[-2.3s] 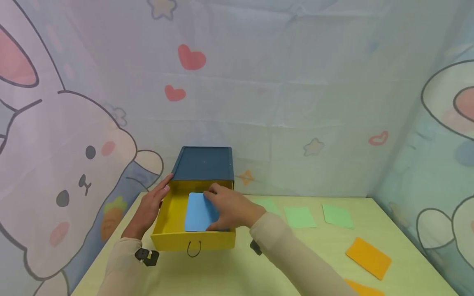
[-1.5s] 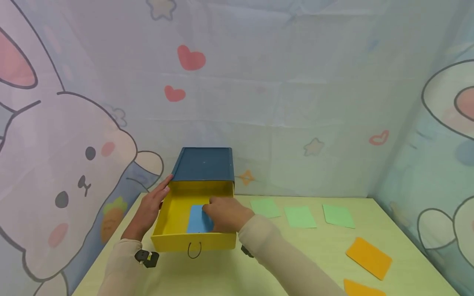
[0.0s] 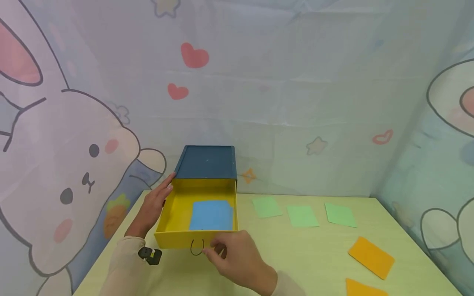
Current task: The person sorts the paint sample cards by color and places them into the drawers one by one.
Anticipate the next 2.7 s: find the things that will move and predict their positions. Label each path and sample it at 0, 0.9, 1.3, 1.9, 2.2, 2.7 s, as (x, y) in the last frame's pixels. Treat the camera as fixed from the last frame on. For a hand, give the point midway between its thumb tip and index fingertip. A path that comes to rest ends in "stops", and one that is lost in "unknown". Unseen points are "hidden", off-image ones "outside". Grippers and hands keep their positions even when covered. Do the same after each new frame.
blue paint sample card: (210, 216) (210, 216) (210, 216) (213, 204) (214, 194) hidden
yellow drawer with loop handle: (198, 219) (198, 218) (198, 218) (201, 208) (202, 201) (204, 197)
right hand: (206, 245) (192, 248) (193, 247) (196, 230) (197, 218) (199, 211)

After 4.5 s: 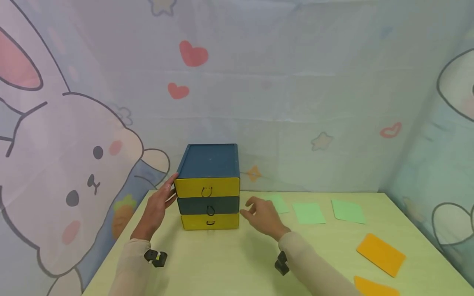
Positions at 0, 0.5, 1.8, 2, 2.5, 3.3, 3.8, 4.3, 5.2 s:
dark blue drawer with loop handle: (209, 206) (209, 206) (209, 206) (209, 206) (209, 206) (208, 209) (207, 217) (205, 225) (206, 229)
right hand: (240, 205) (271, 209) (288, 214) (265, 214) (214, 212) (209, 216) (209, 231) (207, 244) (207, 253)

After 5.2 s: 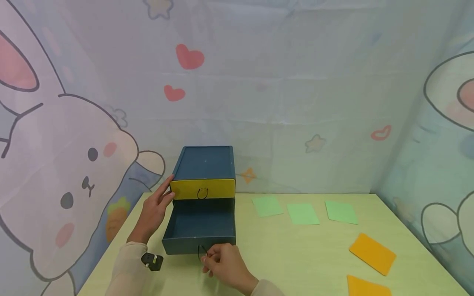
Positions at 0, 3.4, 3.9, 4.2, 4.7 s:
orange paint sample card: hidden (290, 290) (266, 275) (261, 266) (242, 236)
right hand: (202, 254) (272, 284) (255, 273) (252, 264) (236, 237)

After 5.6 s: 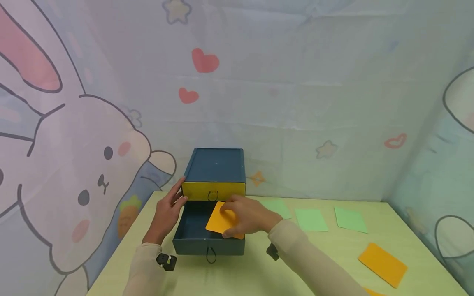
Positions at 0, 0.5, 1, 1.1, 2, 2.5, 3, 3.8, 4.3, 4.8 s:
orange paint sample card: (225, 220) (221, 222) (217, 226) (218, 228) (220, 230) (222, 228) (225, 226) stops
orange paint sample card: (374, 293) (374, 293) (374, 293) (374, 293) (374, 293) (374, 293) (374, 293) (374, 293) (374, 293) (368, 282)
right hand: (221, 220) (217, 221) (214, 224) (216, 225) (217, 223) (218, 222) (239, 221) (320, 263) (343, 275) (349, 284)

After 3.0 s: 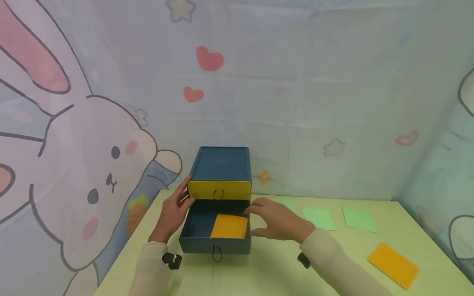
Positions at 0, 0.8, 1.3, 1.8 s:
right hand: (245, 221) (328, 264) (352, 276) (358, 285)

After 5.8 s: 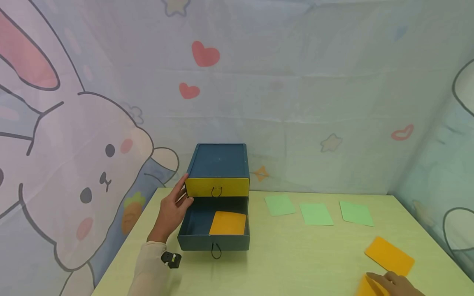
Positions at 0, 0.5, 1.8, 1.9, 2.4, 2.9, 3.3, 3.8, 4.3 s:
orange paint sample card: (374, 289) (334, 274) (242, 219) (238, 220) (230, 214) (226, 220) (226, 223) (226, 211) (226, 211)
right hand: (355, 278) (321, 269) (237, 218) (233, 217) (226, 213) (222, 217) (223, 221) stops

